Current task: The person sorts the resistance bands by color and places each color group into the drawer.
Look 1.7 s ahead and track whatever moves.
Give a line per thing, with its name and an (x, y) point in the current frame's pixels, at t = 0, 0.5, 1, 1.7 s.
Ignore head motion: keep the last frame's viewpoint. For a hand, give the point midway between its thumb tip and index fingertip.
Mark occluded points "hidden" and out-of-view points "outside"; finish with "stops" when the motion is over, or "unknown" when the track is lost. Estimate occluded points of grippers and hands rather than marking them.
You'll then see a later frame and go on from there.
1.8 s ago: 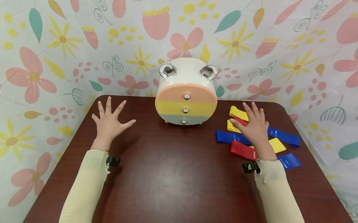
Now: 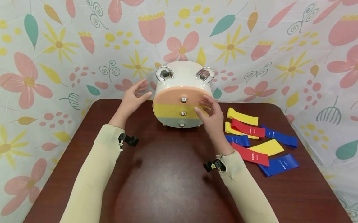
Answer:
left hand: (154, 85) (162, 80) (165, 79) (166, 81)
right hand: (205, 102) (196, 101) (192, 100) (189, 99)

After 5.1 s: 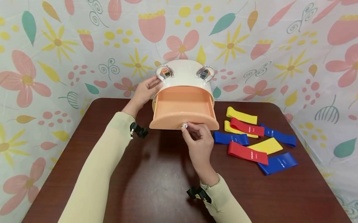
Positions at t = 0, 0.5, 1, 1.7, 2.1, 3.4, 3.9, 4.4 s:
right hand: (190, 126) (188, 128) (188, 127) (243, 108) (261, 120) unknown

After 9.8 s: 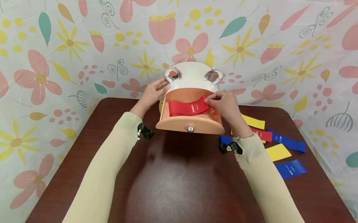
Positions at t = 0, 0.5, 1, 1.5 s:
right hand: (211, 99) (212, 100) (212, 99) (219, 95)

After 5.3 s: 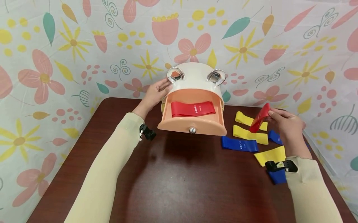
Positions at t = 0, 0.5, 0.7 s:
red resistance band: (260, 118) (261, 98) (255, 93)
right hand: (274, 108) (284, 85) (281, 78)

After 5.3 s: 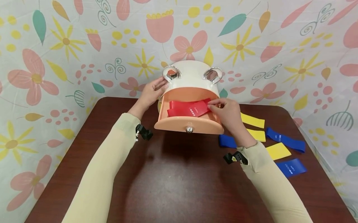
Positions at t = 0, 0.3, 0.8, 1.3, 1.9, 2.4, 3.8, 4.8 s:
peach drawer with silver knob: (189, 115) (189, 115) (189, 115) (189, 115) (189, 114) (189, 114) (190, 105) (190, 100)
right hand: (215, 104) (222, 102) (219, 125) (203, 134) (195, 131) (194, 129) (195, 115) (196, 105)

